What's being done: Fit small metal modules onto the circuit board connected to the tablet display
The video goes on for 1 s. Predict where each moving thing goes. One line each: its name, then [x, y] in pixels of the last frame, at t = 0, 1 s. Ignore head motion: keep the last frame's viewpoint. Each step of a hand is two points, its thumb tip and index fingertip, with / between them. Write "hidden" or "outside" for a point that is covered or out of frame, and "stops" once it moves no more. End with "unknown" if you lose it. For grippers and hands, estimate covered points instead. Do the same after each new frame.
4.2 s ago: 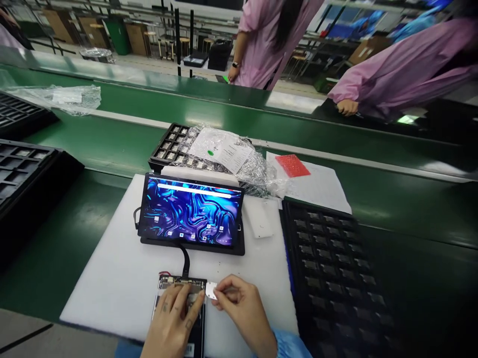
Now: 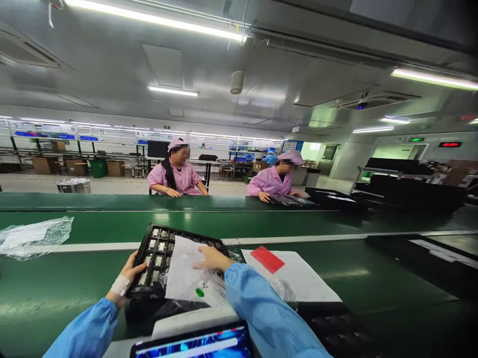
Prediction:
black tray of metal modules: [178, 265] [133, 235]
clear plastic wrap with label: [224, 280] [207, 283]
white paper slip: [184, 266] [206, 246]
left hand: [146, 262]/[143, 251] [90, 256]/[88, 242]
right hand: [194, 262]/[197, 257] [217, 260]/[217, 257]

